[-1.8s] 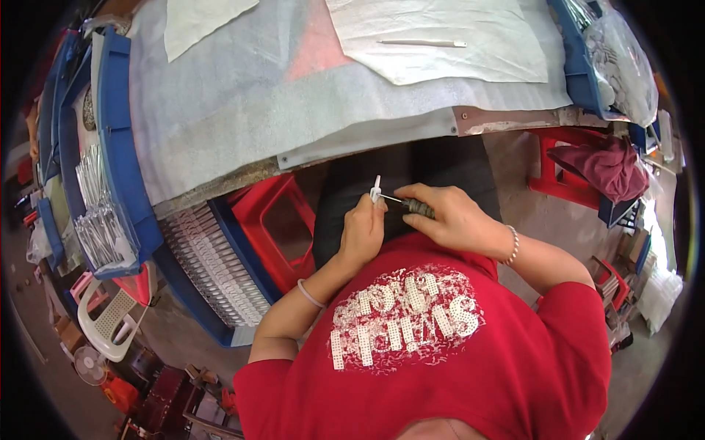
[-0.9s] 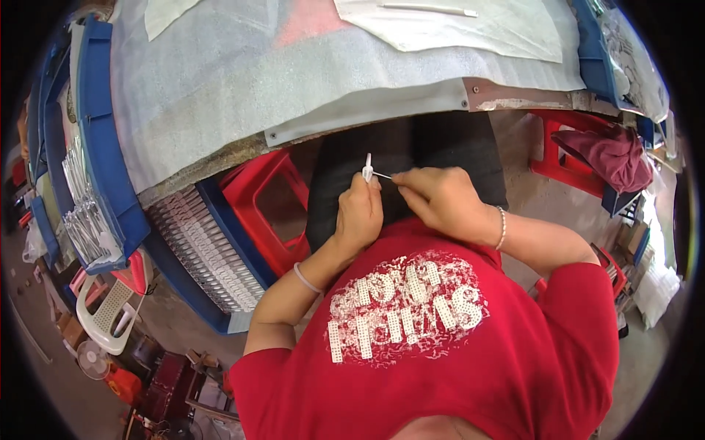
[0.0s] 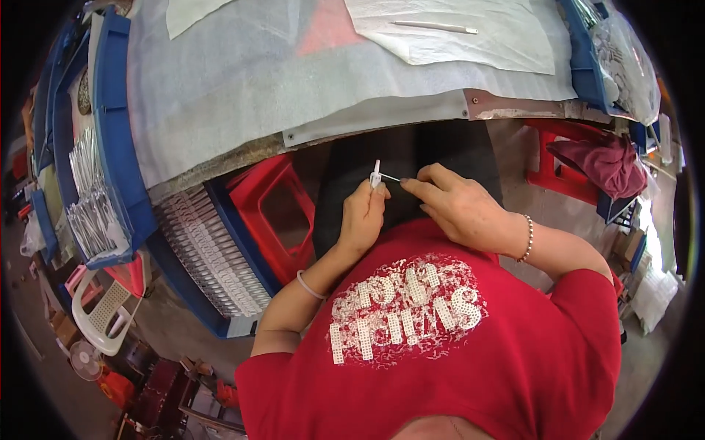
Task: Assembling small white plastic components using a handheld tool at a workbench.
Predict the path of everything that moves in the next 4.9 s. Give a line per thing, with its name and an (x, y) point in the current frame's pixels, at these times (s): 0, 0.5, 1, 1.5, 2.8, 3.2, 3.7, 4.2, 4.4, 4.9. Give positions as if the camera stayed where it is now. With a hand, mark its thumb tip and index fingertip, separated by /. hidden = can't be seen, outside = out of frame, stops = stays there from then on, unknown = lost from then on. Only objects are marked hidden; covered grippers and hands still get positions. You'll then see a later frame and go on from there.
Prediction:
small screwdriver with wrapped handle: (398, 180) (398, 182) (407, 185) (417, 189) (418, 180) (395, 185) (394, 185) (389, 178) (394, 177) hidden
right hand: (429, 208)/(409, 181) (417, 201)/(405, 184) (424, 209)/(400, 185) (414, 200)/(402, 177) (413, 188)/(403, 174) (430, 206)/(410, 182) (419, 197)/(408, 184) (427, 198)/(402, 179) (430, 192)/(405, 179) (420, 195)/(395, 174)

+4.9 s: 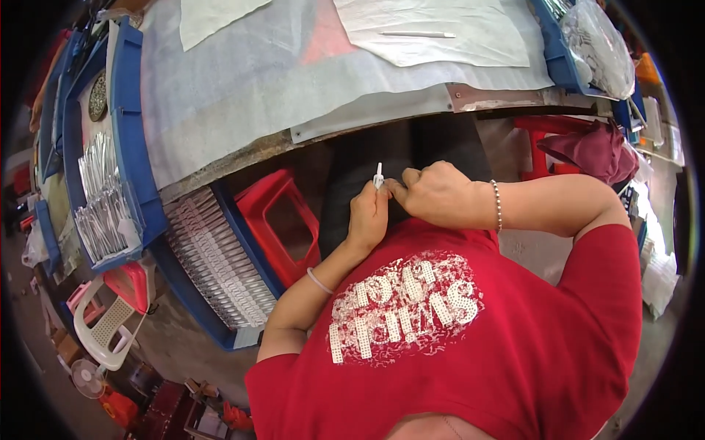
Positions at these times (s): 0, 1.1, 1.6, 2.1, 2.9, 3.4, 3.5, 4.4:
metal drawing compass with white plastic head: (378, 181) (377, 203) (384, 203) (385, 197) (379, 218) (372, 215) (369, 201) (390, 199)
crumpled white wiping cloth: (584, 73) hidden hidden hidden hidden hidden hidden (579, 57)
left hand: (383, 186)/(384, 192) (380, 208)/(379, 206) (380, 210)/(381, 205) (381, 207)/(382, 202) (375, 222)/(379, 216) (371, 206)/(392, 198) (362, 197)/(391, 193) (390, 211)/(385, 194)
right hand: (417, 199)/(392, 180) (372, 229)/(383, 238) (374, 233)/(384, 242) (376, 229)/(387, 240) (372, 243)/(384, 253) (368, 232)/(374, 242) (369, 221)/(373, 232) (587, 77)/(582, 65)

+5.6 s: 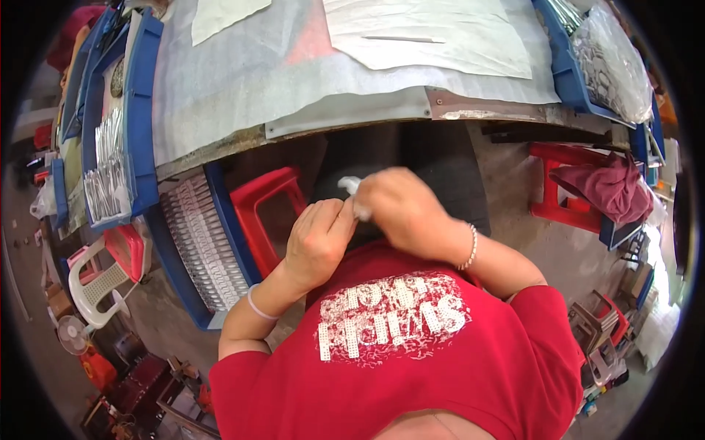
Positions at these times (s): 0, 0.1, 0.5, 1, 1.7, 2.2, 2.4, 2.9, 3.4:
metal drawing compass with white plastic head: (355, 208) (364, 210) (341, 252) (358, 202) (359, 198) stops
small screwdriver with wrapped handle: (413, 201) (413, 201) (413, 201) (413, 201) (404, 196) (381, 198) (379, 194) (377, 195) (372, 194)
crumpled white wiping cloth: (351, 187) (383, 190) (361, 200) (543, 135) (585, 81) stops
left hand: (356, 217)/(354, 205) (358, 219)/(352, 206) (360, 223)/(371, 231) (356, 215)/(359, 201) (365, 199)/(377, 207) (365, 199)/(373, 213) (364, 200)/(372, 213) (369, 201)/(374, 211) (368, 197)/(370, 207)
right hand: (375, 206)/(367, 196) (390, 180)/(382, 167) (387, 218)/(376, 209) (555, 137)/(558, 113) (423, 203)/(417, 177) (411, 222)/(391, 195) (407, 217)/(386, 193) stops

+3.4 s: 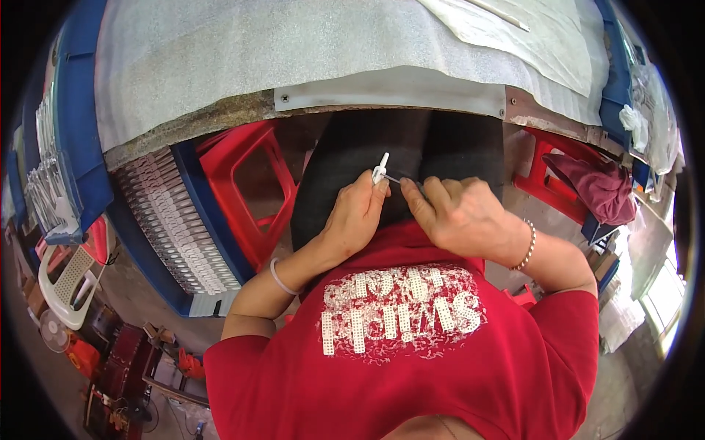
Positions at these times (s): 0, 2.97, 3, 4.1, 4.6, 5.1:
metal drawing compass with white plastic head: (378, 176) (373, 159) (374, 159) (431, 254) (407, 223) (317, 275)
small screwdriver with wrapped handle: (399, 181) (417, 172) (418, 174) (427, 178) (427, 178) hidden
left hand: (386, 179)/(385, 188) (379, 167)/(375, 171) (380, 168)/(375, 171) (444, 213)/(456, 267) (429, 208)/(437, 221) (346, 263)/(346, 194)
right hand: (432, 209)/(414, 181) (413, 179)/(400, 163) (413, 181)/(401, 164) (503, 138)/(502, 164) (469, 168)/(464, 160) (343, 265)/(319, 264)

